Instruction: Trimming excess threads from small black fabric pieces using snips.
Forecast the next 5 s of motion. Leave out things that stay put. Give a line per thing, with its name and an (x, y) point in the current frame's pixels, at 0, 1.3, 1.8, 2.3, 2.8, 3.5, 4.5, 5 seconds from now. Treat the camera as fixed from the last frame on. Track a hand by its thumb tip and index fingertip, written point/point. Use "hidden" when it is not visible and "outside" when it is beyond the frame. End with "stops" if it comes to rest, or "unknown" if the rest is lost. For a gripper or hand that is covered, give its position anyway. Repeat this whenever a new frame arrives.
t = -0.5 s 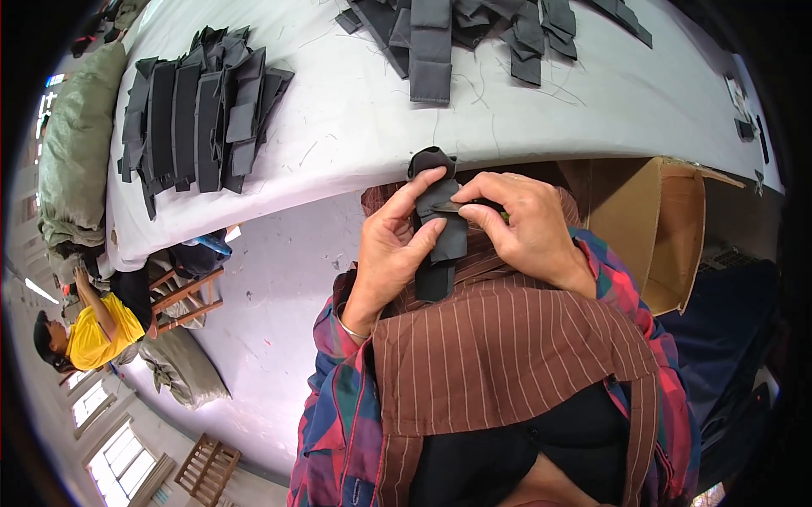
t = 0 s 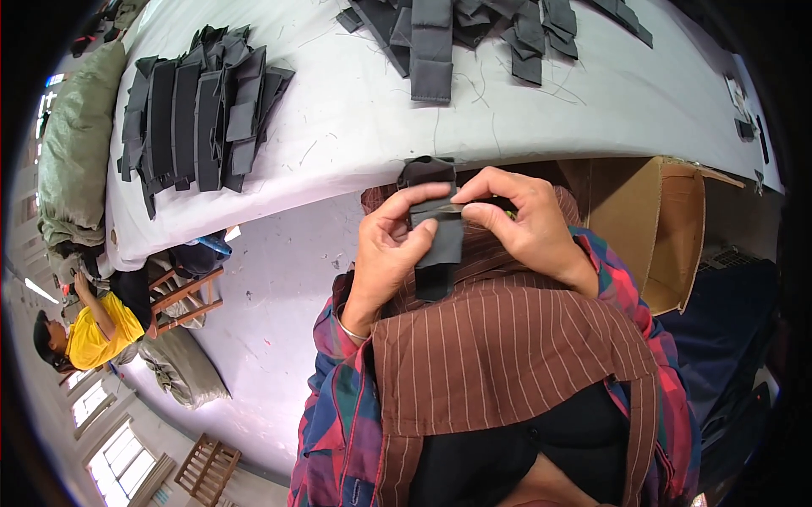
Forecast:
black fabric strip: (436, 228) (420, 226) (416, 226) (412, 205) (412, 200) (456, 197) (474, 196) (457, 193)
black and green thread snips: (472, 208) (475, 211) (471, 211) (479, 170) (549, 117) (501, 200) (499, 165) (516, 175)
left hand: (439, 224)/(437, 182) (429, 223)/(426, 184) (419, 223)/(418, 183) (383, 204)/(401, 170) (377, 201)/(398, 163) (439, 160)/(458, 169) (453, 179)/(449, 186) (434, 174)/(438, 193)
right hand: (472, 213)/(466, 202) (476, 214)/(474, 202) (468, 212)/(469, 202) (460, 187)/(457, 160) (533, 113)/(538, 102) (493, 190)/(472, 171) (502, 164)/(504, 150) (521, 182)/(522, 165)

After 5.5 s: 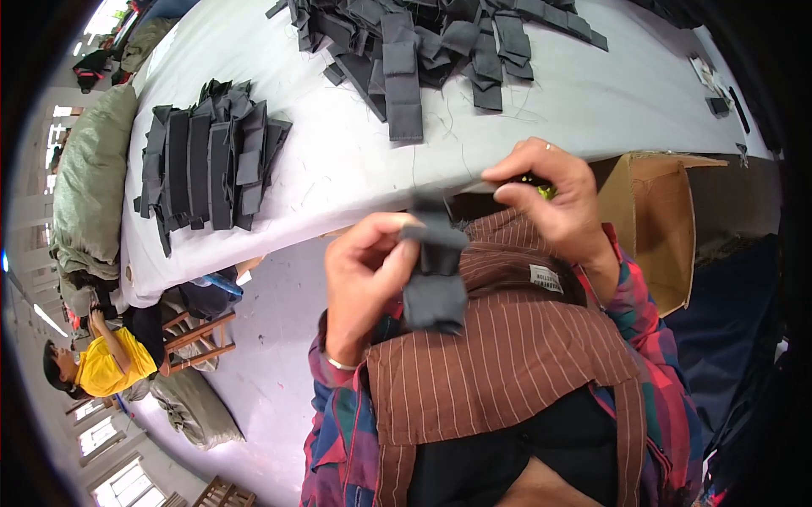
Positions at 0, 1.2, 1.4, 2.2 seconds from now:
black fabric strip: (435, 264) (403, 172) (404, 169) (390, 172)
black and green thread snips: (523, 181) (436, 202) (465, 182) (441, 219)
left hand: (417, 242)/(417, 232) (424, 201)/(397, 197) (423, 197)/(397, 193) (398, 191)/(357, 172)
right hand: (494, 198)/(490, 179) (437, 208)/(445, 195) (451, 193)/(455, 179) (446, 216)/(429, 206)

